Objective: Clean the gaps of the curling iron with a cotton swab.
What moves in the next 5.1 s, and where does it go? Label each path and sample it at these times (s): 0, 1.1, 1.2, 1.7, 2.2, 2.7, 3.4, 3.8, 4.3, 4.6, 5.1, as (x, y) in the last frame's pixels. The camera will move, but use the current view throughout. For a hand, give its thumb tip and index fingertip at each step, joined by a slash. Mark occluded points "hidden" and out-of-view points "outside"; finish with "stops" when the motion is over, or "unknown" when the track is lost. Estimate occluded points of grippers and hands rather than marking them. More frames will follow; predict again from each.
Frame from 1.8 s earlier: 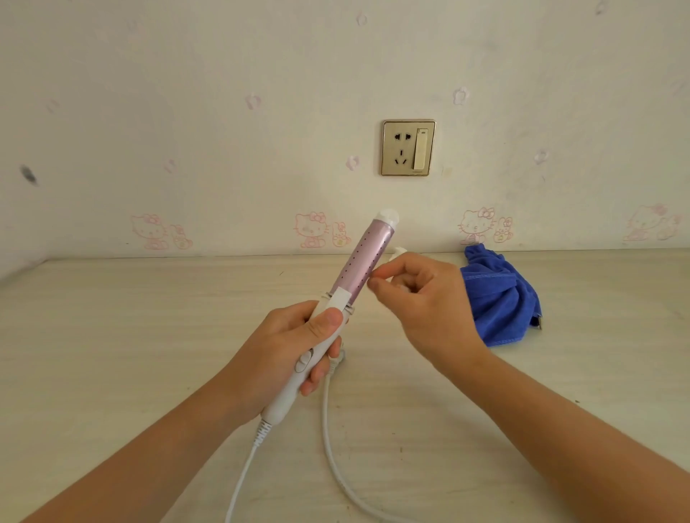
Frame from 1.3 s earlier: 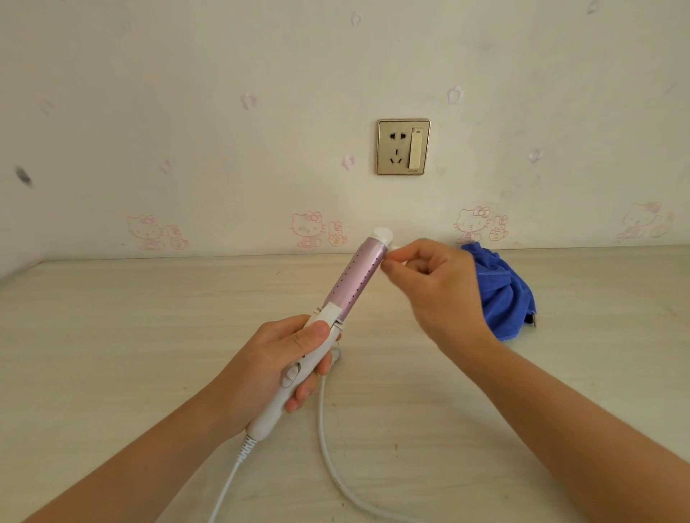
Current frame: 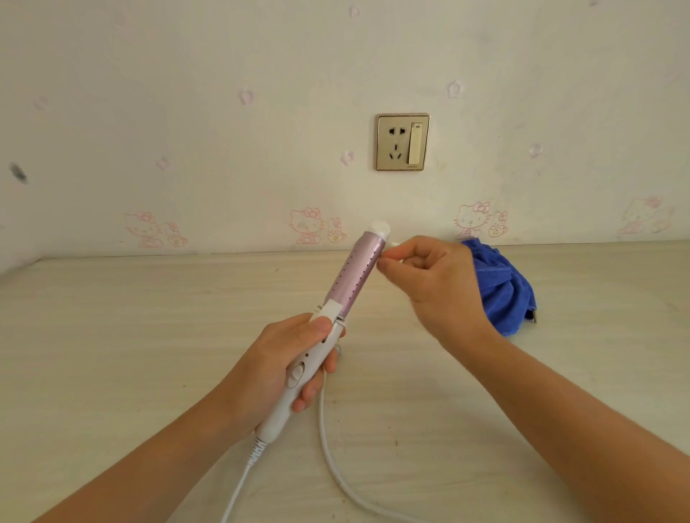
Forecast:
pink and white curling iron with cord: (326, 330) (319, 329) (319, 329) (302, 326) (312, 327) (315, 326) (316, 324) (316, 333) (278, 308) (262, 301) (277, 314)
cotton swab: (379, 258) (373, 263) (371, 267) (327, 312) (353, 284) (375, 260) (365, 267) (370, 268) (372, 255) (360, 269) (359, 270)
left hand: (330, 321)/(344, 339) (324, 322)/(343, 342) (325, 320)/(343, 340) (305, 316)/(329, 338) (311, 315)/(340, 340) (313, 315)/(340, 341) (312, 307)/(342, 332) (313, 321)/(339, 345) (265, 283)/(303, 313) (252, 280)/(289, 302) (260, 292)/(295, 335)
right hand: (381, 262)/(382, 269) (378, 265)/(379, 272) (373, 270)/(373, 278) (330, 318)/(332, 326) (359, 285)/(358, 291) (380, 269)/(380, 275) (370, 274)/(370, 280) (373, 272)/(371, 279) (381, 261)/(381, 269) (368, 274)/(368, 281) (367, 273)/(367, 280)

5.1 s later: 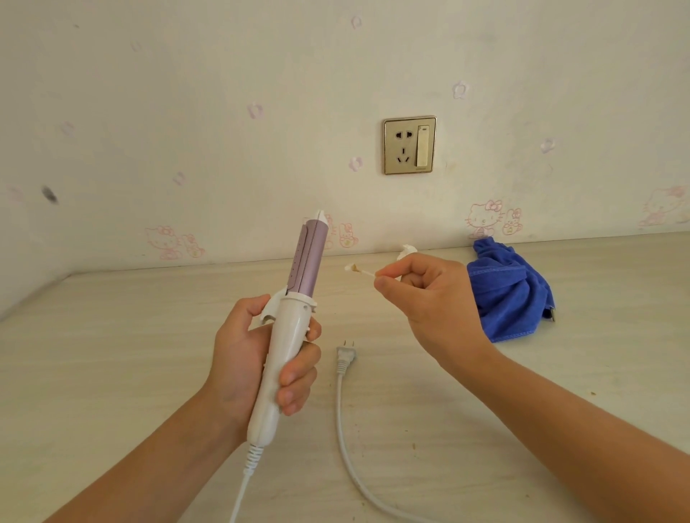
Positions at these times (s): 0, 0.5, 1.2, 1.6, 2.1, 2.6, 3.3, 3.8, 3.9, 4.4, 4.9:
pink and white curling iron with cord: (292, 321) (284, 310) (320, 327) (320, 333) (324, 337) (327, 334) (330, 332) (322, 331) (320, 330) (325, 336) (313, 337)
cotton swab: (371, 275) (369, 274) (377, 263) (369, 277) (395, 254) (373, 276) (380, 269) (355, 297) (369, 281) (368, 281) (355, 296)
left hand: (276, 300)/(310, 341) (269, 288)/(314, 319) (306, 307)/(342, 341) (305, 303)/(349, 350) (310, 306)/(353, 355) (317, 309)/(351, 351) (332, 324)/(332, 355) (323, 318)/(339, 342) (317, 313)/(339, 338) (312, 309)/(350, 353) (300, 309)/(343, 355)
right hand: (379, 278)/(378, 285) (378, 280)/(378, 285) (383, 268)/(383, 274) (375, 282)/(376, 289) (397, 259)/(395, 264) (376, 281)/(374, 286) (383, 273)/(381, 279) (356, 303)/(355, 309) (373, 283)/(373, 289) (371, 287)/(371, 291) (360, 299)/(360, 304)

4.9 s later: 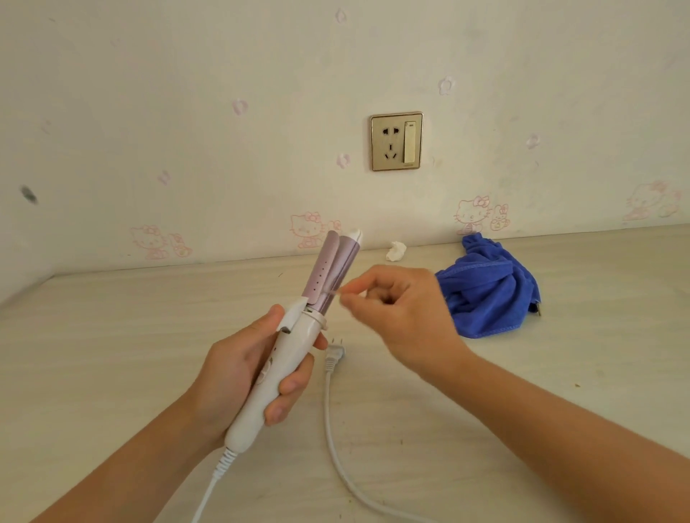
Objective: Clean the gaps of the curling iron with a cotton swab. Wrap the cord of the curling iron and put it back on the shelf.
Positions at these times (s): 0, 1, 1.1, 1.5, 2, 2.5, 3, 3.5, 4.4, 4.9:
pink and white curling iron with cord: (299, 335) (296, 333) (293, 335) (295, 343) (294, 359) (324, 347) (314, 316) (295, 401) (248, 366) (288, 312)
cotton swab: (336, 293) (327, 305) (328, 304) (381, 256) (493, 390) hidden hidden hidden hidden hidden
left hand: (285, 307)/(330, 352) (285, 302)/(329, 345) (281, 304)/(325, 345) (283, 309)/(321, 358) (295, 341)/(295, 379) (347, 346)/(349, 347) (334, 344)/(347, 291) (267, 427)/(290, 410) (176, 438)/(236, 385) (270, 346)/(277, 327)
right hand: (346, 296)/(347, 301) (338, 307)/(339, 311) (341, 304)/(342, 310) (389, 257)/(390, 265) (482, 371)/(475, 365) (403, 441)/(391, 403) (226, 522)/outside (406, 352)/(423, 375) (407, 277)/(398, 289) (284, 398)/(343, 419)

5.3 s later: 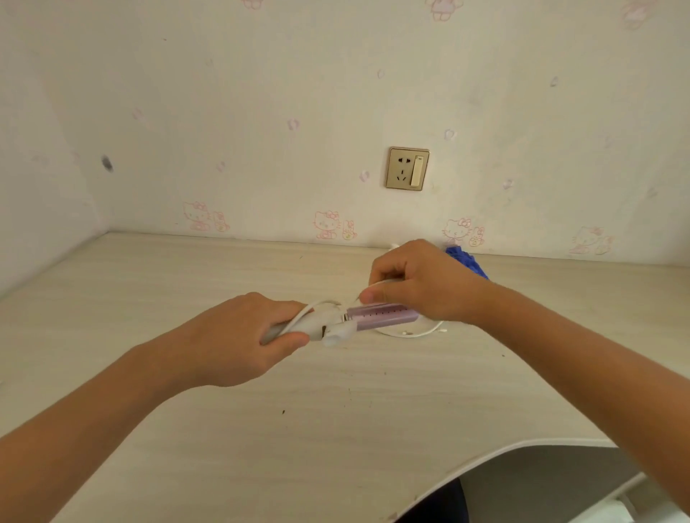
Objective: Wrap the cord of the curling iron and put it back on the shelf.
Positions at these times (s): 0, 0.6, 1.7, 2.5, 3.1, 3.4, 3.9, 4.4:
pink and white curling iron with cord: (327, 324) (322, 292) (301, 319) (300, 328) (304, 336) (298, 290) (344, 305) (421, 315)
left hand: (305, 333)/(309, 336) (307, 300)/(311, 304) (275, 320)/(279, 334) (266, 331)/(274, 354) (277, 339)/(282, 363) (276, 298)/(281, 319) (319, 316)/(329, 336) (384, 353)/(381, 355)
right hand: (361, 296)/(381, 305) (348, 315)/(378, 329) (367, 271)/(376, 274) (376, 278)/(401, 305) (369, 294)/(398, 304) (348, 349)/(370, 363) (386, 304)/(385, 309) (399, 325)/(406, 298)

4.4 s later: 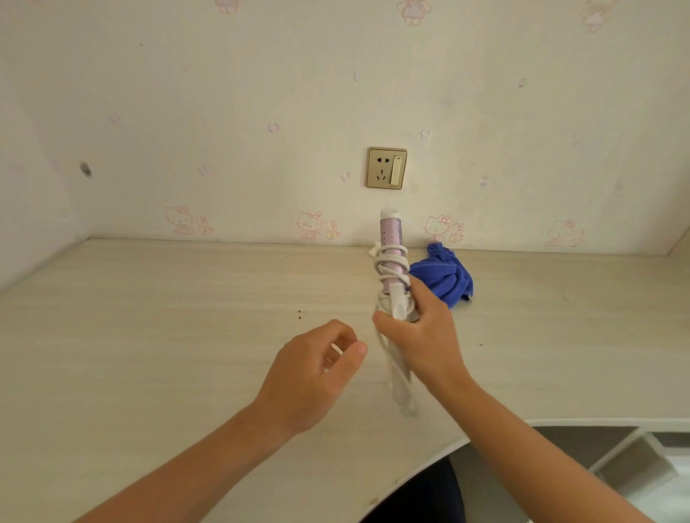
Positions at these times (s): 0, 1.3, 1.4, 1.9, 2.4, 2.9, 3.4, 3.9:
pink and white curling iron with cord: (398, 307) (505, 369) (526, 371) outside hidden hidden hidden hidden
left hand: (361, 344)/(360, 346) (394, 412)/(368, 362) (398, 411)/(372, 364) outside outside unknown
right hand: (377, 318)/(383, 291) (495, 376)/(499, 343) (512, 381)/(514, 344) outside unknown

